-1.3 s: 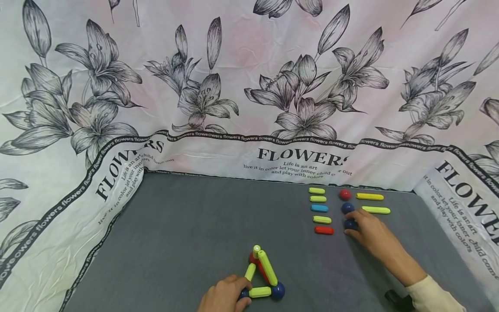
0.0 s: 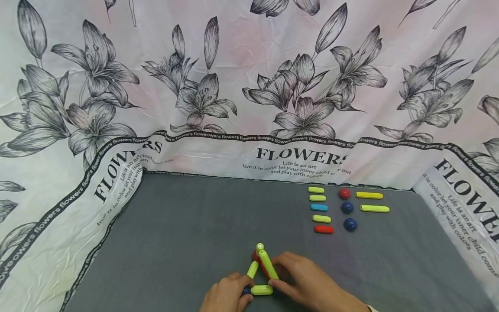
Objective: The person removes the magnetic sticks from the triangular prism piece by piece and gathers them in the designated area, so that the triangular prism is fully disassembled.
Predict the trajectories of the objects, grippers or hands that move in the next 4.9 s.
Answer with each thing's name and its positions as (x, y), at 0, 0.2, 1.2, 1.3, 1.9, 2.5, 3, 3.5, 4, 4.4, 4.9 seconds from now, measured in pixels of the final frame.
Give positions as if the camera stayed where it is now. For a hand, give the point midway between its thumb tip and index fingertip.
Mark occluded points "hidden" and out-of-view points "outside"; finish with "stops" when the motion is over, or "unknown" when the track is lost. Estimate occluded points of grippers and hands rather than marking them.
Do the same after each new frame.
long lime magnetic stick: (268, 266) (268, 268) (274, 286) (275, 287) (286, 288) (318, 253) (367, 220) (383, 223) (378, 225) (375, 225) (374, 224)
right hand: (271, 274) (270, 276) (275, 288) (276, 290) (284, 291) (317, 257) (367, 224) (386, 224) (381, 225) (380, 223) (373, 223)

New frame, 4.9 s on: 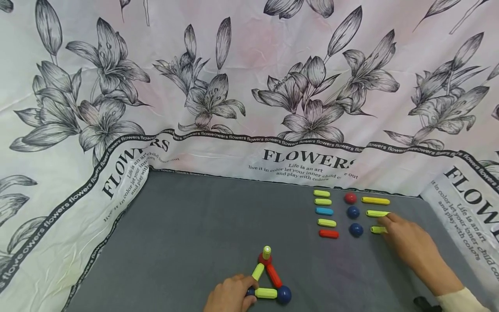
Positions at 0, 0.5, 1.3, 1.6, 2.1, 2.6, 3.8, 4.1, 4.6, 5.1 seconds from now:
short lime magnetic stick: (267, 252) (267, 252) (267, 251) (267, 252) (269, 251) (273, 248) (326, 246) (332, 249) (329, 248) (328, 247)
right hand: (380, 228) (313, 239) (267, 255) (267, 255) (269, 255) (271, 252) (329, 246) (335, 249) stops

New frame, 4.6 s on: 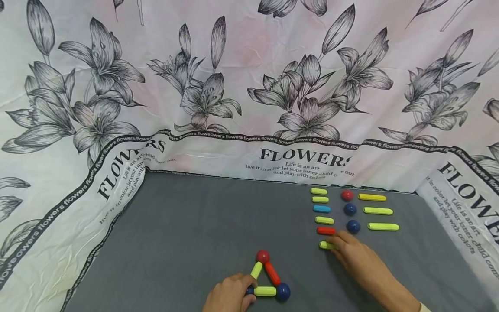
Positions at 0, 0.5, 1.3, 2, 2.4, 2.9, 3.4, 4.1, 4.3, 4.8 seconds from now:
dark blue magnetic ball: (283, 292) (283, 292) (283, 292) (282, 293) (282, 294) (281, 294) (282, 293) (289, 291) (301, 283) (344, 252)
right hand: (332, 248) (330, 247) (288, 282) (279, 296) (280, 298) (280, 298) (280, 298) (288, 294) (299, 284) (338, 252)

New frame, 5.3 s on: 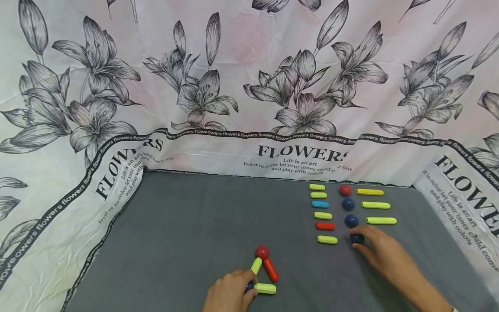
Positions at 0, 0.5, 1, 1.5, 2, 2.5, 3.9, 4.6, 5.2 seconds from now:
short lime magnetic stick: (265, 289) (265, 289) (265, 289) (268, 288) (270, 289) (277, 293) (319, 257) (327, 254) (327, 255)
dark blue magnetic ball: (250, 286) (250, 286) (250, 285) (253, 291) (257, 292) (265, 291) stops
left hand: (262, 289) (262, 289) (262, 289) (259, 293) (263, 293) (271, 295) stops
right hand: (353, 238) (353, 238) (338, 241) (280, 285) (271, 291) (276, 298) (318, 258) (329, 257) (321, 255)

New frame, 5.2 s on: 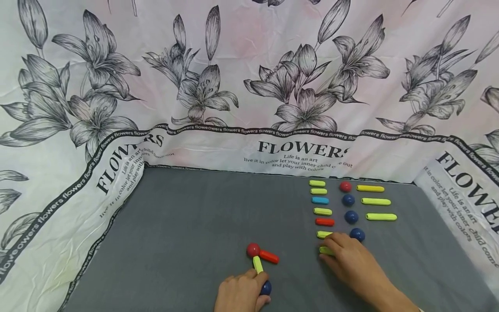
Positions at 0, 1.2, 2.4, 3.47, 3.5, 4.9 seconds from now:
short red magnetic stick: (269, 257) (266, 256) (279, 252) (310, 250) (311, 251) (330, 267)
red magnetic ball: (253, 250) (256, 251) (270, 253) stops
dark blue magnetic ball: (267, 288) (265, 290) (254, 287) hidden hidden hidden
left hand: (272, 292) (271, 292) (256, 286) stops
right hand: (321, 251) (269, 254) (284, 251) (311, 253) (313, 253) (330, 270)

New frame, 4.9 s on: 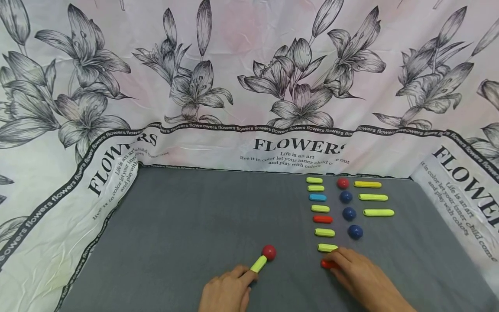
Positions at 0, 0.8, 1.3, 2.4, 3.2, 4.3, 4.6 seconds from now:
red magnetic ball: (269, 252) (273, 257) (272, 262) hidden hidden (362, 250) (362, 250)
short lime magnetic stick: (259, 264) (260, 268) (260, 270) (260, 272) (261, 271) (261, 273) (262, 275)
right hand: (328, 268) (289, 264) (270, 264) (270, 268) (288, 259) (357, 249) (357, 250)

